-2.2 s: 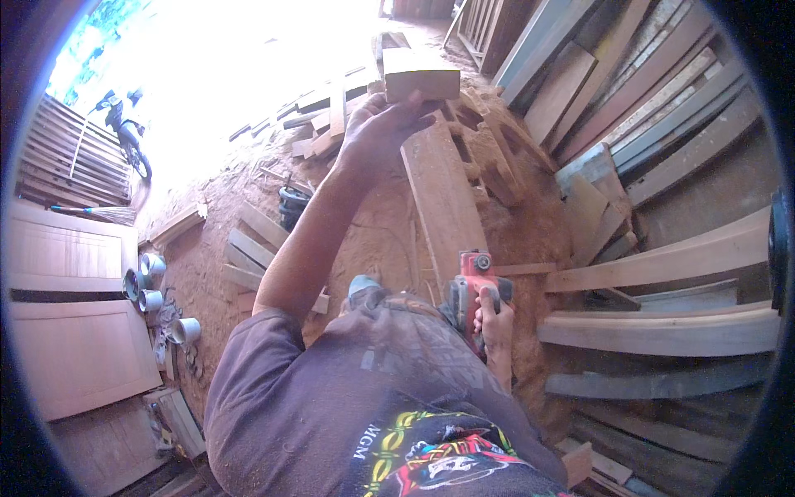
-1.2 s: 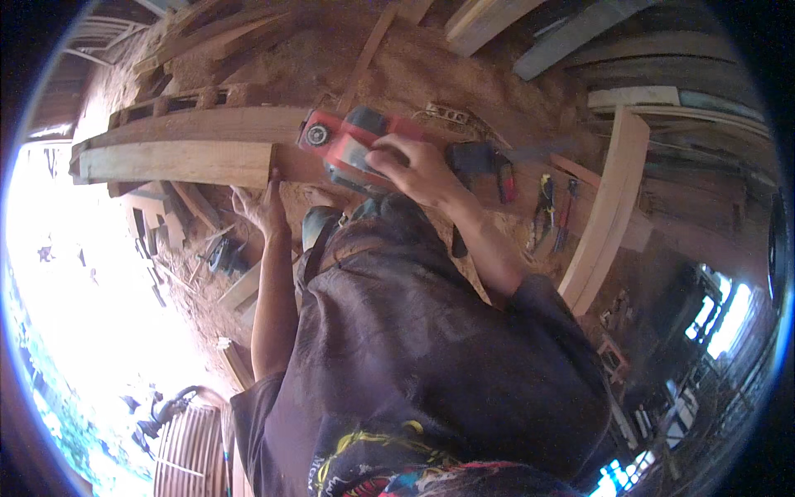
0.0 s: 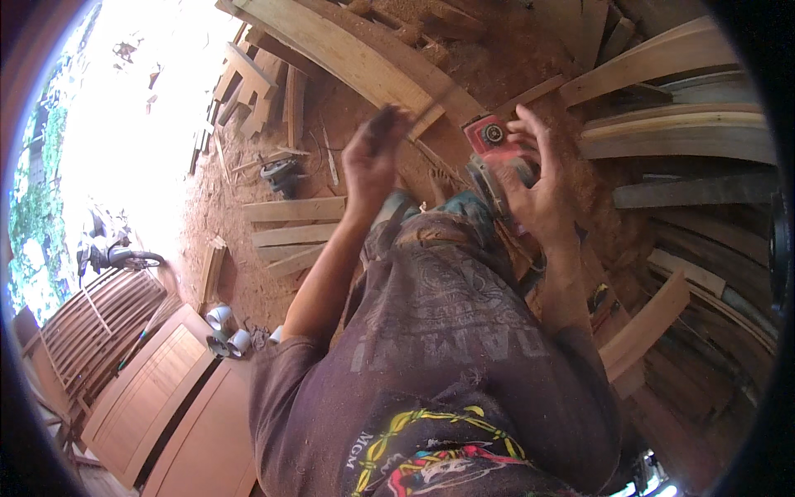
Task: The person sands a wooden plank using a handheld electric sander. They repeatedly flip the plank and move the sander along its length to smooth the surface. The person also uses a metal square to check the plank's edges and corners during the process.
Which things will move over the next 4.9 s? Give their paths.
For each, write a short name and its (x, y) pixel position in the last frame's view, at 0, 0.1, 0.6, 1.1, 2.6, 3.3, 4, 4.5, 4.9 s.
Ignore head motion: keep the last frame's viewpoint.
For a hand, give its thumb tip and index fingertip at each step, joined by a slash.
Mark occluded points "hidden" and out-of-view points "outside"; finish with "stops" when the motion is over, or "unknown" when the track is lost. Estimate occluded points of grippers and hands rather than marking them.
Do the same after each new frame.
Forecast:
red electric hand planer: (503, 168) (503, 168) (506, 173) (422, 121) (356, 57) (304, 23) (333, 33) (238, 1) outside
metal try square: (404, 121) (390, 116) (395, 113) (311, 148) (250, 101) (212, 34) (218, 30) (212, 134) (248, 148)
left hand: (402, 130)/(400, 111) (374, 128)/(376, 116) (379, 129)/(382, 124) (309, 187)/(307, 179) (246, 142)/(246, 137) (219, 50)/(221, 47) (222, 51)/(223, 49) (215, 166)/(214, 163) (247, 169)/(253, 170)
right hand: (491, 158)/(516, 112) (506, 162)/(529, 135) (513, 171)/(508, 187) (427, 119)/(436, 142) (363, 51)/(378, 71) (310, 13)/(326, 34) (339, 32)/(351, 49) outside outside

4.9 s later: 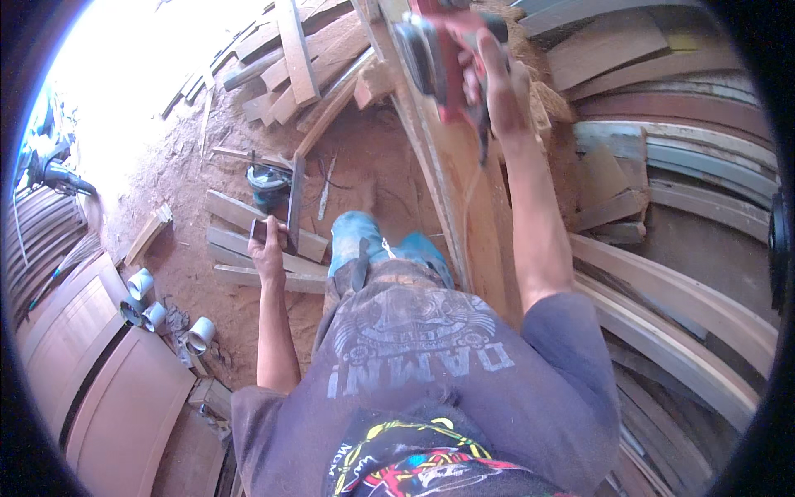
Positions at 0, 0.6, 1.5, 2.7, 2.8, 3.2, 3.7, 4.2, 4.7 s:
long pale wooden plank: (450, 149) (450, 149) (450, 149) (431, 159) (436, 168) (460, 216) (508, 153) (505, 150) (481, 160)
red electric hand planer: (447, 56) (513, 313) (480, 214) (503, 312) (506, 320) (519, 321) stops
metal try square: (293, 211) (417, 259) (392, 287) (421, 271) (424, 276) (448, 307) (480, 340) (476, 342) (456, 351)
left hand: (272, 219)/(277, 221) (426, 246)/(420, 249) (406, 282)/(402, 277) (444, 279)/(425, 248) (446, 287)/(431, 256) (464, 324)/(457, 272) (526, 361)/(520, 274) (522, 353)/(526, 290) (500, 354)/(510, 295)
right hand: (486, 36)/(460, 51) (528, 343)/(513, 339) (503, 213)/(490, 225) (512, 334)/(507, 332) (519, 334)/(541, 326) (473, 351)/(503, 330) (519, 404)/(569, 387) (519, 399)/(569, 380) (499, 407)/(548, 391)

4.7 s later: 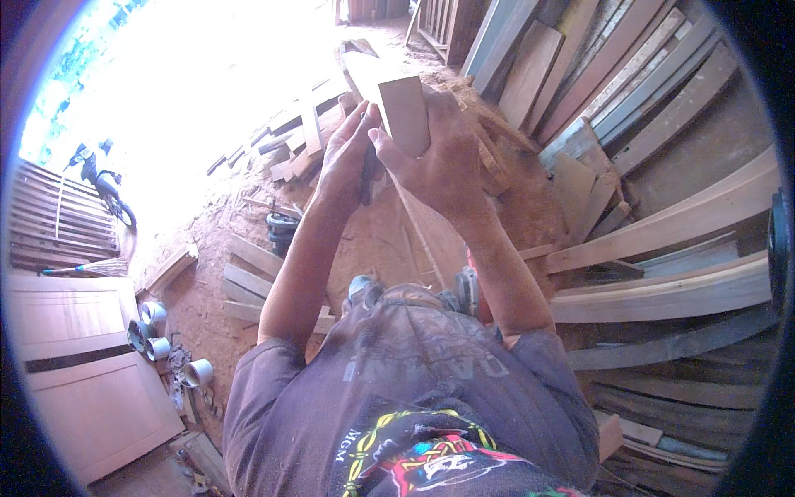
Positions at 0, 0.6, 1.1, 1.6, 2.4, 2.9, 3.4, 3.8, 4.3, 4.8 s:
long pale wooden plank: (383, 87) (396, 91) (393, 111) (402, 170) (406, 160) (408, 158) (399, 165) (398, 167) (324, 72) (324, 72)
red electric hand planer: (470, 286) (470, 286) (470, 286) (470, 286) (470, 286) (470, 286) (470, 286) (470, 286) (473, 265) (445, 266)
metal try square: (369, 168) (374, 162) (366, 203) (341, 324) (437, 189) (445, 197) (321, 205) (342, 228) (407, 241) (416, 246)
left hand: (371, 102)/(386, 99) (389, 104)/(381, 100) (387, 151)/(377, 136) (337, 308)/(341, 310) (400, 229)/(400, 213) (416, 234)/(414, 217) (327, 240)/(321, 233) (354, 233)/(348, 234) (424, 235)/(424, 249) (429, 237)/(430, 249)
right hand: (380, 131)/(406, 94) (385, 126)/(420, 97) (402, 174)/(432, 142) (435, 271)/(452, 243) (428, 238)/(453, 213) (431, 247)/(456, 216) (446, 271)/(460, 242) (449, 266)/(468, 237) (504, 286)/(497, 301) (483, 298)/(482, 317)

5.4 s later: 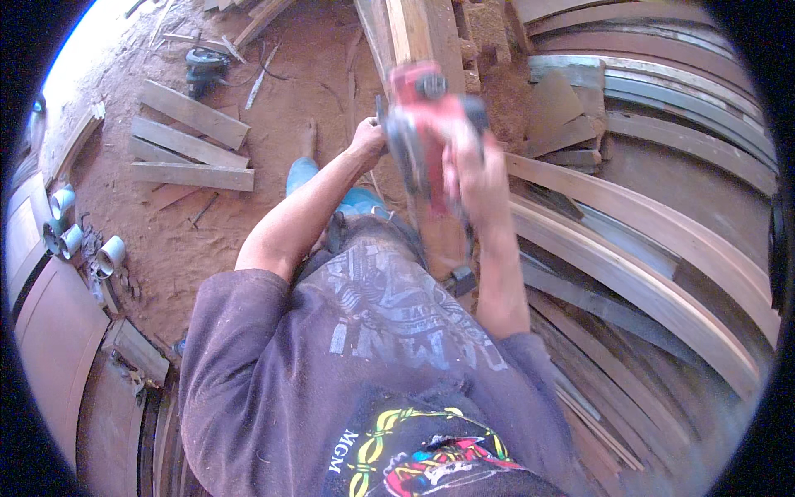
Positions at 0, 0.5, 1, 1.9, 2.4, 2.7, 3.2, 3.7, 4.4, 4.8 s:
red electric hand planer: (432, 130) (425, 83) (449, 197) outside hidden hidden outside hidden hidden hidden
metal try square: (380, 109) (385, 110) (379, 106) (367, 8) (368, 16) (369, 15) (366, 9) (365, 6) (367, 14) (365, 1)
left hand: (402, 117)/(401, 125) (409, 117)/(404, 127) (401, 117)/(396, 125) (397, 32)/(392, 41) (398, 47)/(381, 50) (400, 50)/(383, 52) (396, 50)/(386, 48) (396, 46)/(382, 49) (395, 56)/(381, 54) (393, 36)/(378, 36)
right hand: (460, 133)/(445, 154) (461, 45)/(443, 82) (469, 216)/(454, 236) outside unknown

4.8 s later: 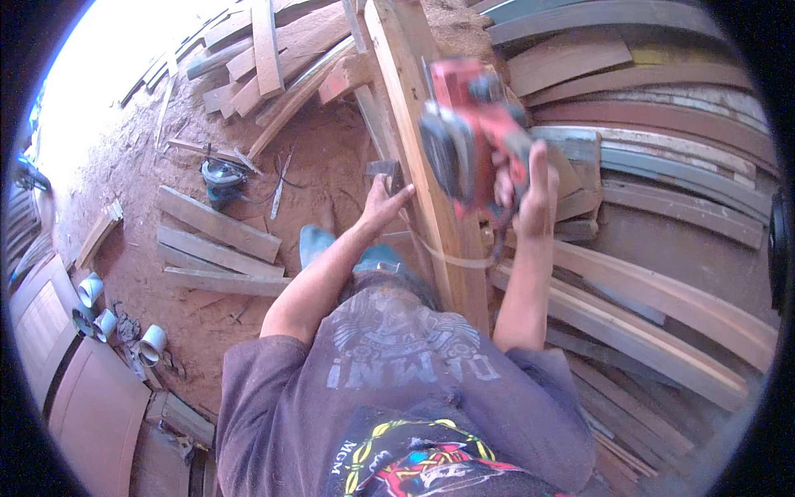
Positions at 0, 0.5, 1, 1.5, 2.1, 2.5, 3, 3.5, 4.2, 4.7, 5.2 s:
long pale wooden plank: (410, 137) (410, 137) (410, 137) (410, 137) (426, 160) (423, 151) (473, 107) (461, 84) (435, 78) (431, 77) (423, 105)
red electric hand planer: (472, 137) (497, 331) (480, 331) (494, 345) stops
metal try square: (378, 139) (362, 170) (328, 263) (282, 248) (483, 294) (500, 292) (343, 273) (297, 272) (298, 271) (312, 293) (536, 330)
left hand: (412, 186)/(395, 176) (387, 172)/(373, 181) (324, 251)/(327, 250) (287, 268)/(286, 255) (447, 324)/(444, 306) (461, 325)/(461, 305) (353, 312)/(343, 297) (313, 302)/(304, 290) (313, 303)/(299, 288) (321, 329)/(307, 313) (464, 367)/(462, 334)
right hand: (542, 146)/(496, 149) (513, 336)/(493, 340) (491, 332)/(475, 337) (467, 329)/(493, 314) (463, 333)/(493, 320) (464, 358)/(502, 337) (540, 382)/(584, 340) (539, 416)/(579, 357) (506, 414)/(556, 358) (496, 417)/(553, 361) (475, 402)/(529, 369)

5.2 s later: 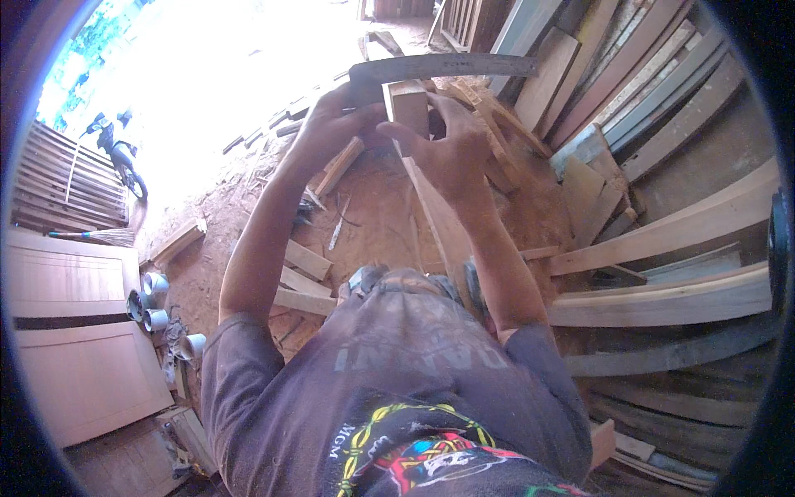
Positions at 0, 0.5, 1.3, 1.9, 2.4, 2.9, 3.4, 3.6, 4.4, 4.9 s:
long pale wooden plank: (400, 89) (405, 95) (410, 132) (395, 94) (401, 76) (415, 126) (411, 151) (410, 151) (425, 176) (425, 176)
red electric hand planer: (475, 286) (475, 286) (475, 286) (475, 286) (475, 286) (475, 286) (475, 286) (475, 286) (496, 268) (492, 263)
metal try square: (410, 70) (411, 65) (382, 122) (405, 80) (403, 86) (428, 117) (378, 170) (391, 176) (444, 191) (344, 210)
left hand: (375, 109)/(377, 100) (380, 95)/(380, 86) (366, 147)/(366, 139) (382, 100)/(383, 97) (388, 111)/(389, 105) (401, 149)/(402, 139) (366, 209)/(364, 199) (376, 213)/(374, 202) (422, 213)/(422, 202) (360, 214)/(360, 216)
right hand: (384, 125)/(423, 94) (401, 148)/(436, 118) (452, 265)/(469, 240) (443, 240)/(461, 203) (455, 209)/(482, 178) (431, 206)/(455, 174) (441, 250)/(459, 228) (439, 247)/(460, 224) (509, 284)/(504, 289) (519, 284)/(500, 298)

